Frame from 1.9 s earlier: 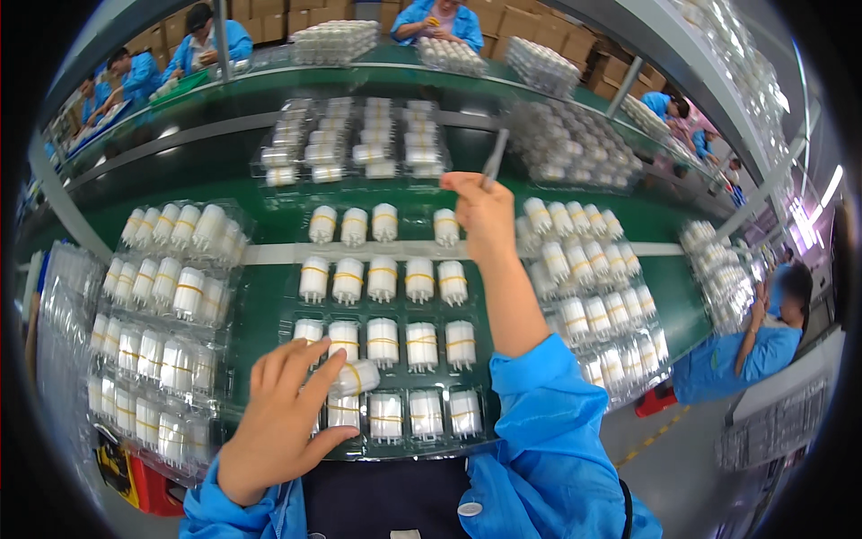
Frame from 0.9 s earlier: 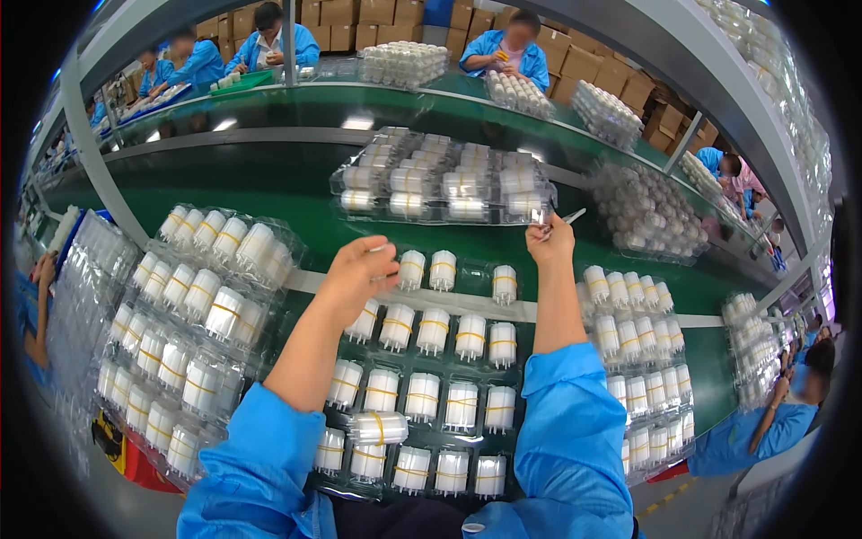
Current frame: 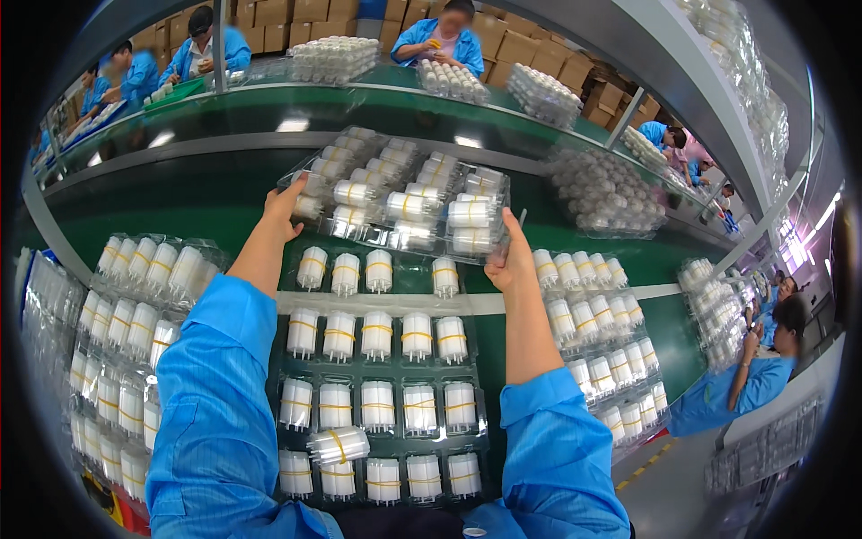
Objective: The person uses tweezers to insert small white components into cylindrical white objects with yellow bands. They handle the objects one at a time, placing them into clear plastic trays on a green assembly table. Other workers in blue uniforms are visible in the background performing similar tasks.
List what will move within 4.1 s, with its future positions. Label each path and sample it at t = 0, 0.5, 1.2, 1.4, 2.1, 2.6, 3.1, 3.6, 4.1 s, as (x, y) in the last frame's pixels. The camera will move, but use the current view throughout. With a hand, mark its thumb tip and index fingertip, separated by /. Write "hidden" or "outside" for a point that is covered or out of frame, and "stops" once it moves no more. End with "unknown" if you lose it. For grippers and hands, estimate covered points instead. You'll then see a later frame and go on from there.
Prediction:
metal tweezers: (516, 232) (540, 217) (664, 302) (710, 385) (663, 472) (639, 471) (579, 513) (526, 447) (488, 482)
white cylinder with yellow band: (339, 446) (339, 446) (339, 446) (339, 446) (339, 446) (339, 446) (339, 446) (347, 442) (382, 469)
clear plastic tray of white cylinders: (400, 189) (410, 188) (521, 228) (620, 295) (643, 347) (628, 344) (619, 332) stops
clear plastic tray of white cylinders: (400, 209) (410, 212) (522, 278) (662, 408) (714, 427) (690, 415) hidden hidden hidden
left hand: (309, 178)/(279, 190) (314, 171)/(287, 160) (362, 128)/(328, 104) (456, 143)/(417, 108) (566, 233)/(543, 198) (554, 224)/(543, 220) (436, 194)/(446, 141) (359, 456)/(345, 416) (401, 488)/(378, 429)
right hand: (502, 212)/(498, 229) (498, 225)/(515, 202) (611, 297)/(640, 256) (673, 363)/(707, 328) (642, 446)/(680, 431) (639, 462)/(636, 449) (621, 509)/(582, 485) (534, 426)/(503, 436) (455, 492)/(453, 466)

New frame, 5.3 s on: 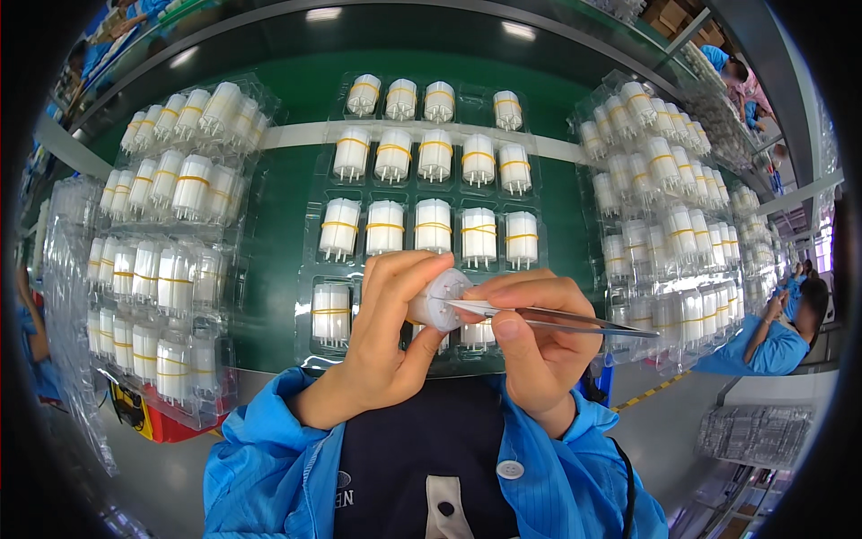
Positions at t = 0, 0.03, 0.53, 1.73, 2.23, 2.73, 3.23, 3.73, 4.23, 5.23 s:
metal tweezers: (552, 318) (552, 318) (547, 311) (556, 325) (554, 309) (556, 310) (557, 312) (600, 322) (571, 324) (569, 319)
white cylinder with yellow band: (439, 298) (439, 298) (438, 297) (442, 325) (441, 324) (442, 323) (443, 318) (437, 298) (463, 303) (464, 306)
left hand: (435, 321)/(443, 258) (434, 321)/(443, 257) (433, 317)/(441, 257) (450, 363)/(462, 277) (445, 361)/(460, 277) (447, 361)/(461, 276) (440, 350)/(462, 274) (462, 325)/(450, 253) (452, 330)/(472, 259) (443, 326)/(475, 255)
right hand: (487, 324)/(492, 296) (486, 324)/(492, 295) (488, 316)/(489, 294) (492, 332)/(499, 308) (508, 316)/(503, 296) (513, 314)/(508, 293) (487, 313)/(491, 297) (544, 331)/(551, 303) (513, 326)/(518, 302) (502, 328)/(508, 302)

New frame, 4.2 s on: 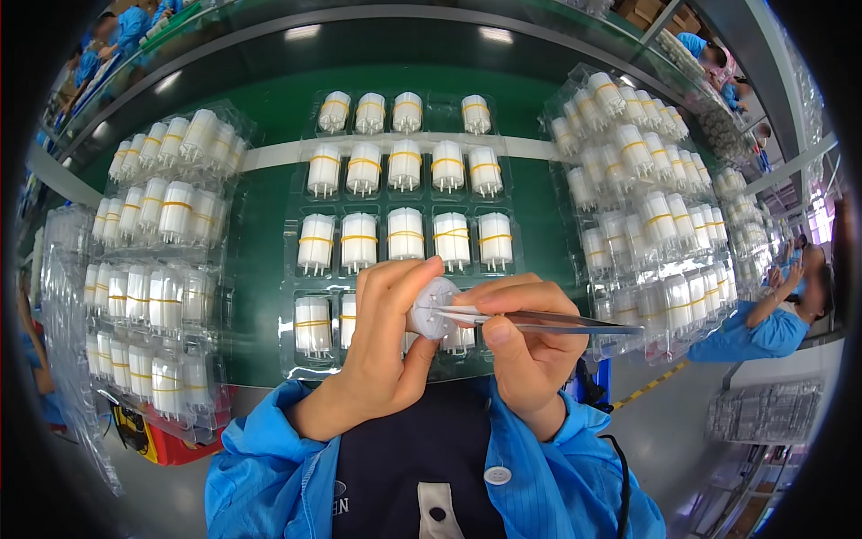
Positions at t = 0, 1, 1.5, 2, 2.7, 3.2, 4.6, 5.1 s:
metal tweezers: (539, 321) (537, 316) (529, 317) (542, 318) (515, 319) (542, 320) (702, 343) (723, 349)
white cylinder with yellow band: (432, 307) (434, 310) (432, 321) (439, 324) (428, 322) (442, 321) (583, 90) (588, 66)
clear plastic tray of white cylinders: (652, 197) (652, 197) (652, 197) (652, 197) (652, 197) (652, 197) (658, 210) (672, 223)
left hand: (428, 335)/(436, 263) (418, 331)/(439, 259) (434, 355)/(444, 271) (435, 355)/(450, 277) (430, 342)/(438, 287) (446, 337)/(454, 288) (607, 93)/(600, 88) (607, 63)/(604, 58)
right hand: (479, 326)/(482, 302) (470, 329)/(472, 303) (472, 326)/(475, 305) (477, 319)/(478, 307) (470, 325)/(472, 315) (488, 331)/(485, 310) (695, 325)/(705, 325) (706, 328)/(735, 321)

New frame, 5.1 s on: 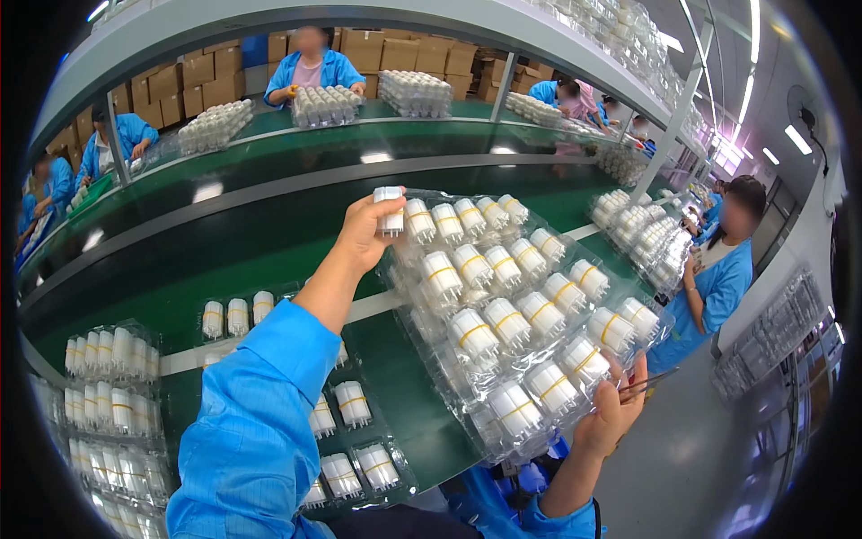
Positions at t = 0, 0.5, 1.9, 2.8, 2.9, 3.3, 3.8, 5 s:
metal tweezers: (638, 385) (641, 387) (349, 220) (353, 245) (357, 231) (366, 219) (377, 233) (369, 315)
white cylinder with yellow band: (389, 210) (316, 201) (147, 289) (158, 299) (166, 297) (178, 297) (209, 297) (186, 359)
clear plastic tray of white cylinders: (525, 310) (483, 306) (254, 257) (258, 266) (270, 253) (270, 234) (286, 228) (392, 210)
left hand: (403, 200)/(404, 192) (328, 191)/(330, 173) (142, 274)/(145, 271) (159, 283)/(161, 281) (161, 283)/(164, 281) (181, 279)/(184, 280) (214, 286)/(215, 287) (178, 345)/(186, 337)
right hand: (606, 381)/(642, 351) (585, 382)/(641, 330) (326, 238)/(337, 220) (344, 266)/(343, 274) (342, 249)/(343, 259) (353, 227)/(352, 227) (362, 242)/(356, 243) (363, 332)/(357, 341)

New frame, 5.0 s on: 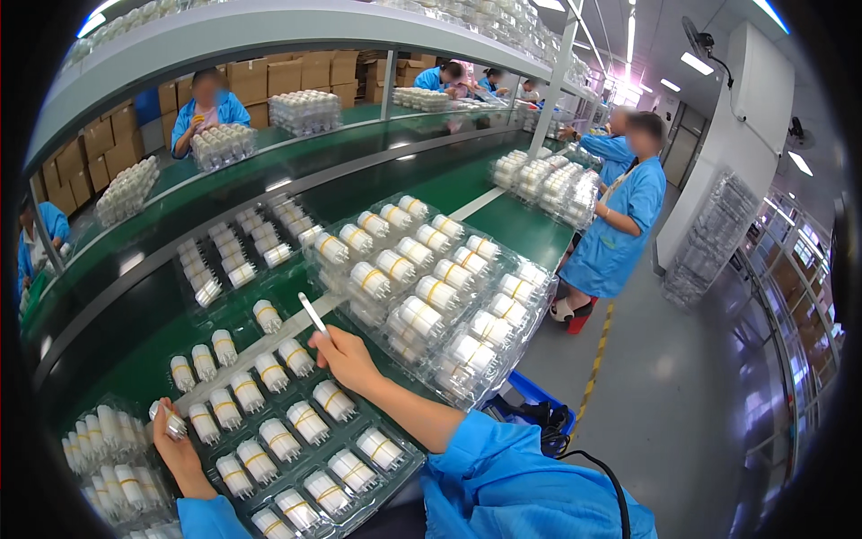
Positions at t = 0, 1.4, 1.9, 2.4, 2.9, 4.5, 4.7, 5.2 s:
metal tweezers: (315, 318) (325, 340) (323, 339) (322, 335) (332, 340) (415, 396) (412, 384) (325, 449)
white cylinder with yellow band: (167, 420) (167, 433) (163, 431) (167, 431) (171, 432) hidden (219, 494) (289, 489)
right hand: (314, 334)/(312, 346) (321, 347)/(321, 355) (320, 345)/(322, 355) (319, 347)/(325, 354) (324, 351)/(325, 353) (427, 353)/(387, 375) (442, 354)/(401, 363) (321, 474)/(307, 440)

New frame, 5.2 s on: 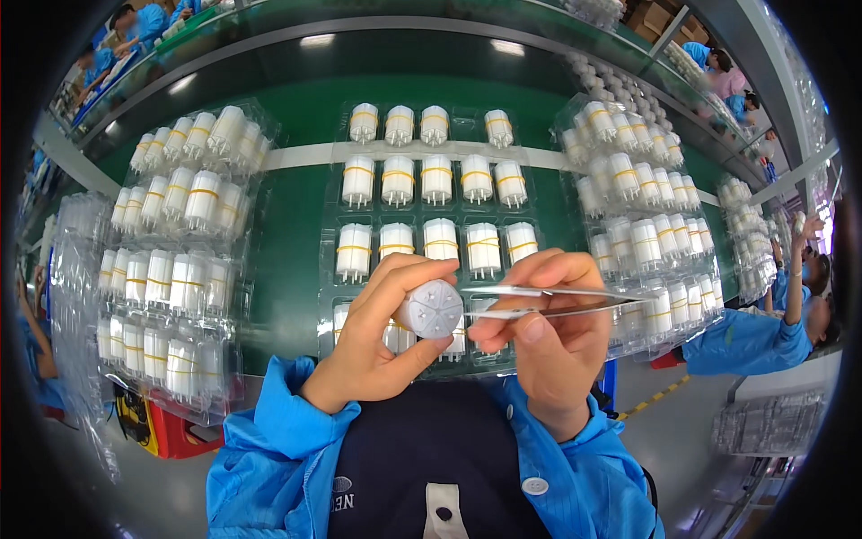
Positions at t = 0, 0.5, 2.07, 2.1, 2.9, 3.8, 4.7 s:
metal tweezers: (552, 300) (533, 315) (519, 313) (519, 313) (536, 313) (530, 312) (511, 322)
white cylinder with yellow band: (430, 309) (431, 314) (424, 318) (424, 318) (420, 335) (421, 342) (410, 321)
left hand: (447, 339)/(452, 265) (450, 346)/(459, 273) (439, 348)/(445, 257) (438, 348)/(445, 257) (433, 377)/(446, 276) (437, 384)/(453, 283) (431, 337)/(433, 280)
right hand: (519, 323)/(537, 276) (473, 326)/(478, 297) (468, 320)/(470, 305) (468, 321)/(469, 305) (480, 332)/(486, 302) (469, 324)/(470, 307) (453, 326)/(452, 306)

